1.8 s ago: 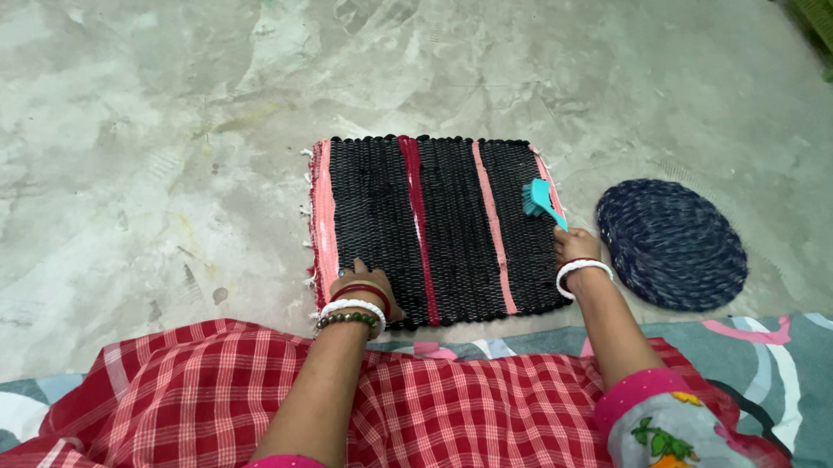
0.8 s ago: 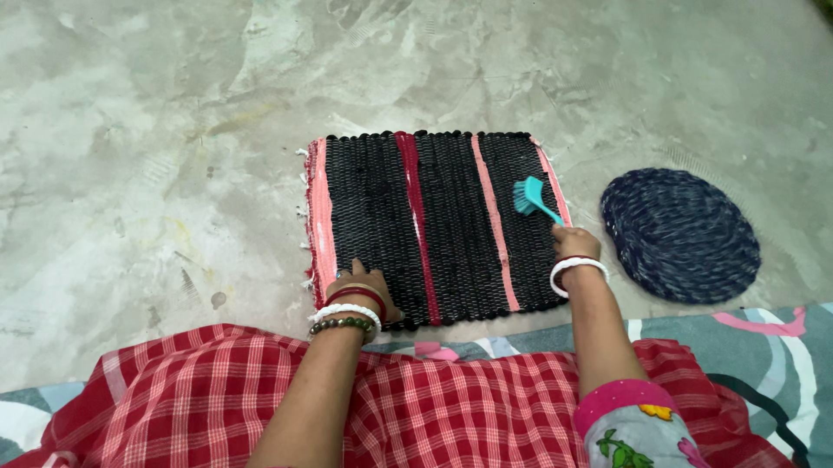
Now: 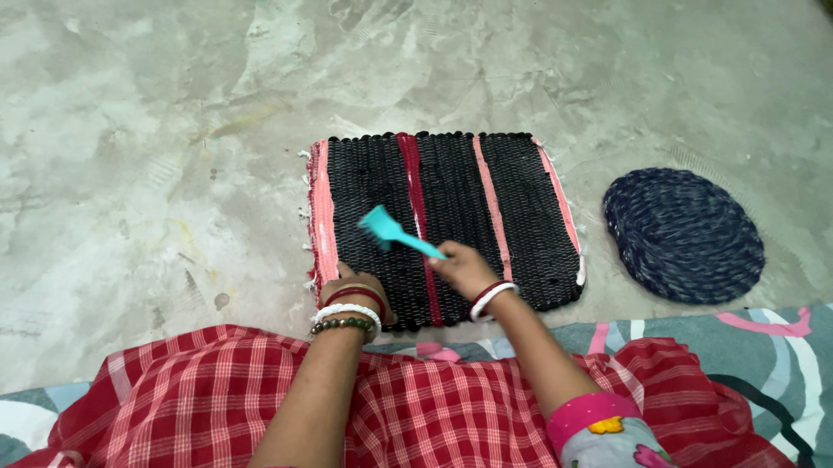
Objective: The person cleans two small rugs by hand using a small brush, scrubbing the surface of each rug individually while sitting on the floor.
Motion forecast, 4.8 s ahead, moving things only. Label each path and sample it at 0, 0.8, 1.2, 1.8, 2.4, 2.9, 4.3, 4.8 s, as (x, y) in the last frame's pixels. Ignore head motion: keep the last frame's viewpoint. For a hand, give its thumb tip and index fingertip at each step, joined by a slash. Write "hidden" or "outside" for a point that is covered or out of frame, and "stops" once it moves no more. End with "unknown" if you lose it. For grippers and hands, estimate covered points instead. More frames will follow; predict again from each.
turquoise scrub brush: (394, 234) (356, 225) (401, 184) (401, 152) (553, 158) (363, 202) (389, 225) (530, 211)
right hand: (433, 260)/(436, 267) (390, 250)/(395, 256) (419, 213)/(420, 223) (423, 180)/(425, 186) (552, 184)/(554, 188) (391, 228)/(392, 231) (423, 252)/(422, 255) (558, 237)/(560, 243)

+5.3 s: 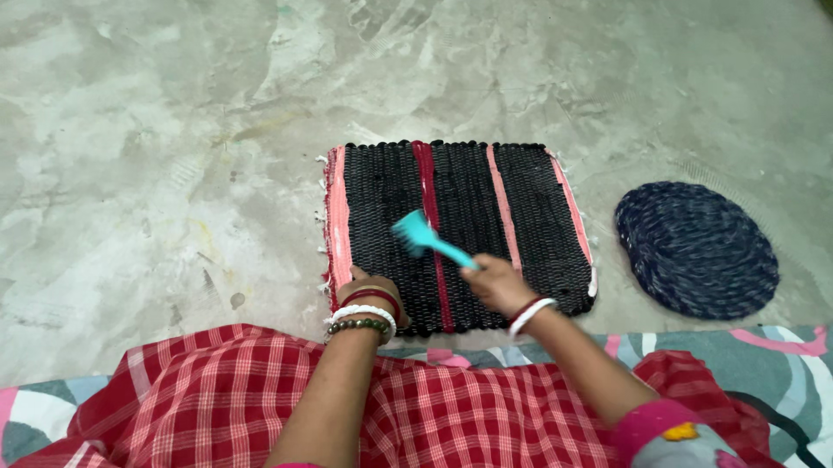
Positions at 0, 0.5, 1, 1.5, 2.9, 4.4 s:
turquoise scrub brush: (429, 241) (451, 231) (514, 204) (449, 244) (560, 255) (544, 226)
right hand: (466, 268)/(469, 277) (491, 254)/(496, 263) (538, 235)/(543, 244) (489, 261)/(496, 273) (594, 265)/(606, 278) (575, 242)/(572, 257)

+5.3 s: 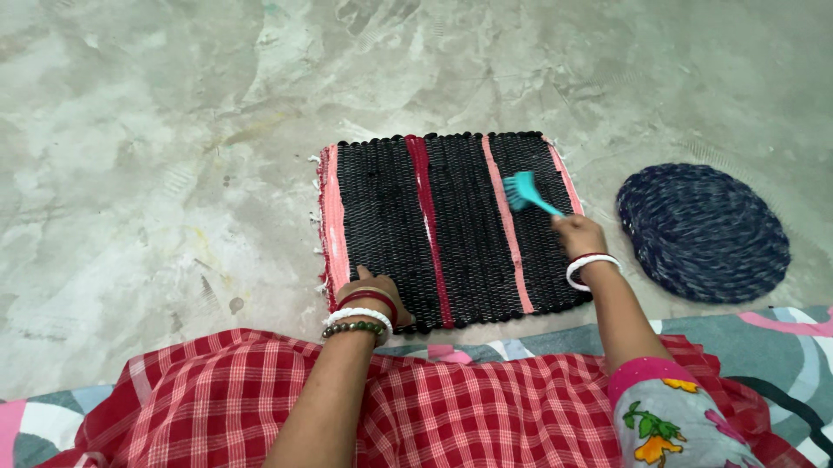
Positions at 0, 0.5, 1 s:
turquoise scrub brush: (531, 195) (554, 178) (555, 176)
right hand: (555, 219)/(555, 230) (570, 209)/(574, 217) (567, 204)/(569, 207)

